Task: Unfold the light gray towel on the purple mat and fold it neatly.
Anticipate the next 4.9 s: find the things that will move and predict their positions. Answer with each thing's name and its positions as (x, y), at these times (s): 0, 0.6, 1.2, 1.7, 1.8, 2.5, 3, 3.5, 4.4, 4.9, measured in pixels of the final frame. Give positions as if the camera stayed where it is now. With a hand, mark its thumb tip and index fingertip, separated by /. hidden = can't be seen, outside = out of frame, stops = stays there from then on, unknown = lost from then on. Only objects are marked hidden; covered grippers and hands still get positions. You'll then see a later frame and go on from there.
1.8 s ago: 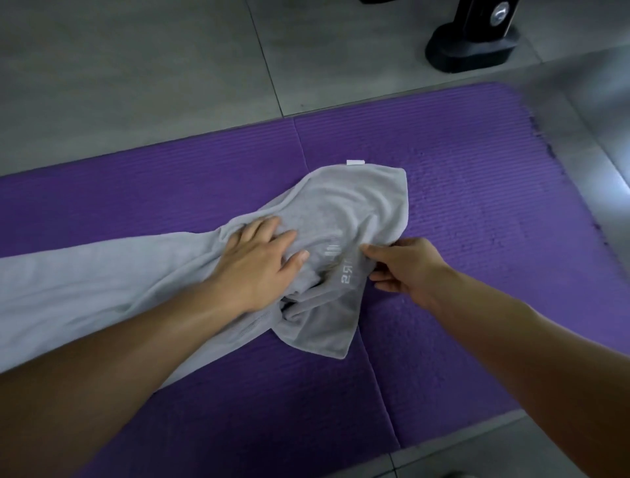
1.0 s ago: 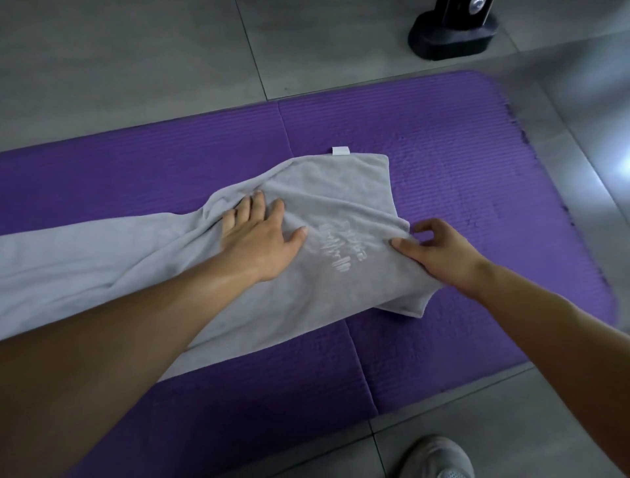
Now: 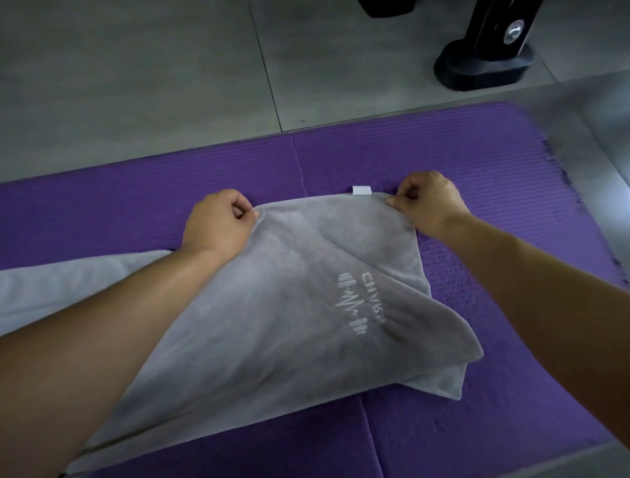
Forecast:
light gray towel: (212, 330) (210, 316) (132, 289) (97, 327) (92, 326) (105, 333) (105, 333) (96, 337) (53, 331) outside
left hand: (256, 209)/(251, 214) (254, 185)/(246, 181) (243, 273)/(243, 265) (185, 421)/(188, 411) (178, 428)/(182, 404) (143, 391)/(140, 397) outside/(4, 243) outside outside outside
right hand: (389, 199)/(398, 201) (396, 162)/(406, 165) (341, 283)/(348, 280) (357, 357)/(358, 344) (355, 353)/(356, 346) (365, 377)/(375, 383) (140, 256)/(141, 253) (86, 224)/(98, 220) outside outside

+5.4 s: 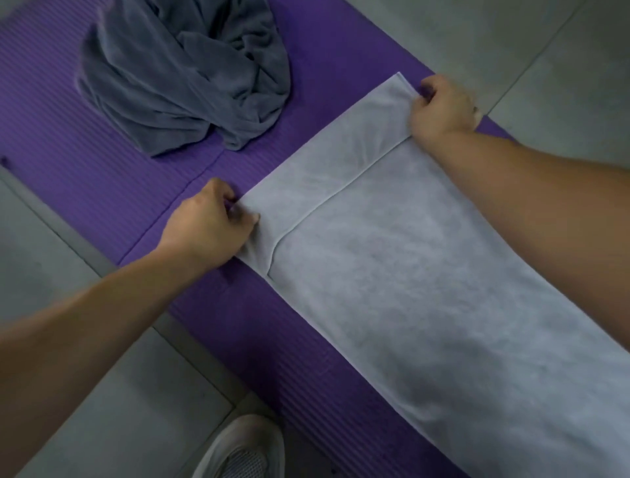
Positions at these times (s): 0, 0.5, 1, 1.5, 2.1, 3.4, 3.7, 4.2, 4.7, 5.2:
light gray towel: (468, 340) (475, 339) (461, 330) outside outside outside outside outside (601, 436) (568, 414)
left hand: (252, 208)/(233, 198) (232, 239)/(218, 241) (234, 257)/(229, 254) outside outside outside/(506, 464) outside (436, 447)/(451, 463) (407, 414)/(413, 415) (370, 411)/(377, 416)
right hand: (420, 97)/(422, 84) (394, 118)/(392, 114) (392, 67)/(389, 74) outside outside outside (629, 296)/outside (620, 236)/outside (566, 209)/(585, 222) (564, 176)/(566, 181)

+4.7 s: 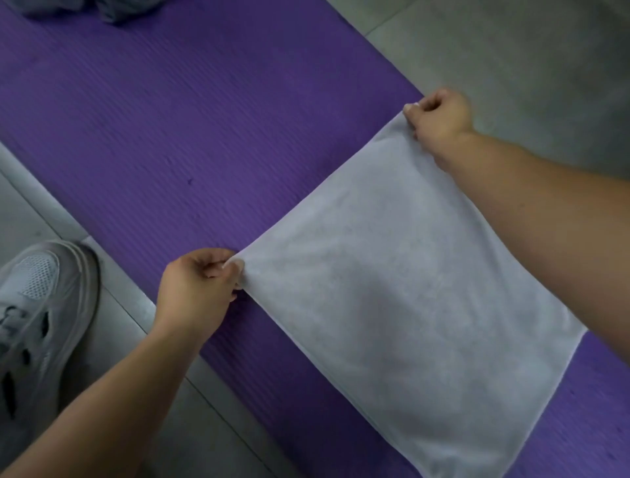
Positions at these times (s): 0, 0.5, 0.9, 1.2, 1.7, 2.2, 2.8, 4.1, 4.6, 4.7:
light gray towel: (413, 291) (379, 262) (423, 302) (439, 325) (439, 325) (443, 338) (443, 338) (396, 276) (406, 275) (408, 276)
left hand: (235, 259)/(239, 258) (182, 231)/(189, 237) (297, 343)/(294, 342) (424, 472)/(422, 469) outside (444, 475)/(442, 444) (413, 364)/(386, 312) (291, 275)/(283, 282) (365, 379)/(365, 380) (365, 381)/(367, 383)
right hand: (406, 103)/(419, 111) (393, 61)/(397, 68) (511, 116)/(513, 131) (563, 245)/(557, 233) (566, 293)/(546, 279) (525, 300)/(531, 269) (425, 298)/(436, 256) (449, 157)/(444, 157) (501, 220)/(496, 209) (503, 228)/(496, 213)

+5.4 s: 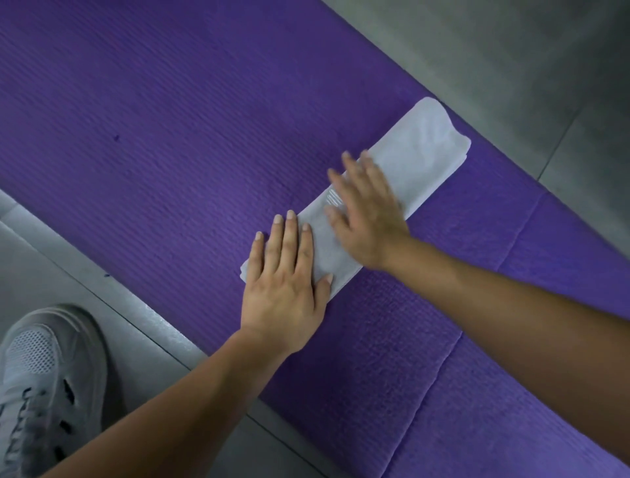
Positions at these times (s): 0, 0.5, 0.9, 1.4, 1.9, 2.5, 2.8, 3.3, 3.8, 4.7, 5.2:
light gray towel: (356, 202) (356, 202) (356, 202) (356, 202) (363, 213) (384, 206) (438, 176) (459, 256) (400, 209) (404, 217) (396, 228)
left hand: (323, 269)/(299, 228) (330, 274)/(299, 228) (327, 278)/(294, 233) (317, 241)/(303, 234) (352, 192)/(333, 186) (398, 166)/(390, 166) (451, 121)/(444, 109) (453, 244)/(458, 198) (423, 164)/(395, 146) (386, 211)/(378, 224) (378, 215)/(378, 181)
right hand: (330, 205)/(335, 172) (376, 148)/(398, 116) (386, 135)/(399, 110) (379, 181)/(386, 156) (389, 225)/(401, 215) (423, 204)/(411, 210) (478, 189)/(535, 157) (503, 272)/(525, 234) (458, 178)/(472, 172) (417, 236)/(411, 249) (415, 237)/(451, 204)

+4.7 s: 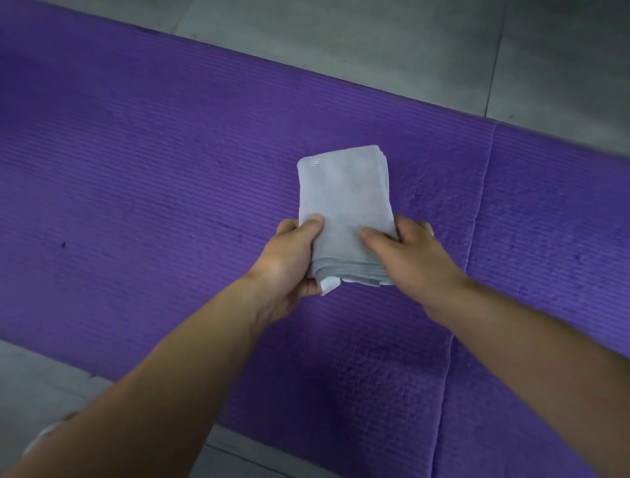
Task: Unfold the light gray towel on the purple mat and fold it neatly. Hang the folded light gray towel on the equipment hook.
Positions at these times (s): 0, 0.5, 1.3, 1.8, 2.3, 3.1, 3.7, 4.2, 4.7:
light gray towel: (346, 212) (344, 226) (345, 231) (352, 234) (365, 166) hidden hidden hidden hidden
left hand: (323, 215)/(323, 230) (319, 221)/(309, 187) (337, 167)/(309, 161) (345, 181)/(334, 151) (309, 126)/(305, 23) unknown
right hand: (363, 227)/(368, 240) (360, 229)/(386, 182) (383, 180)/(387, 183) (387, 184)/(391, 179) (486, 86)/(435, 127) unknown

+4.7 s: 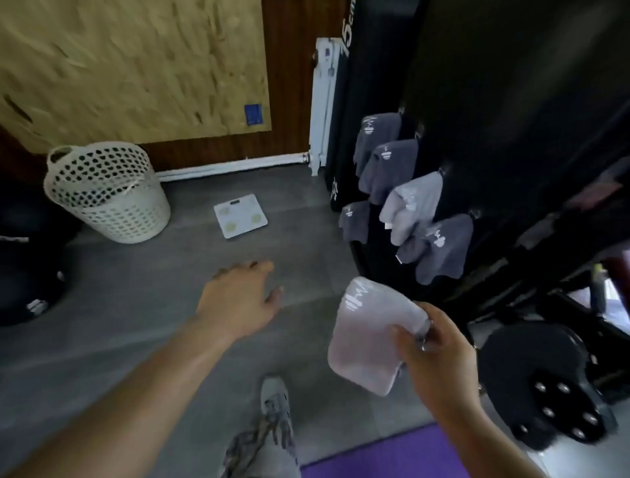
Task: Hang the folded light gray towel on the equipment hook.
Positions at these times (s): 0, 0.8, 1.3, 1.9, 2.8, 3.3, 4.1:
light gray towel: (374, 333) (355, 87) (375, 24) outside outside outside outside
left hand: (282, 283)/(273, 263) (317, 71)/(317, 69) (368, 26)/(377, 28) outside outside outside outside
right hand: (395, 332)/(403, 311) (367, 89)/(382, 75) (395, 13)/(403, 4) outside outside outside outside

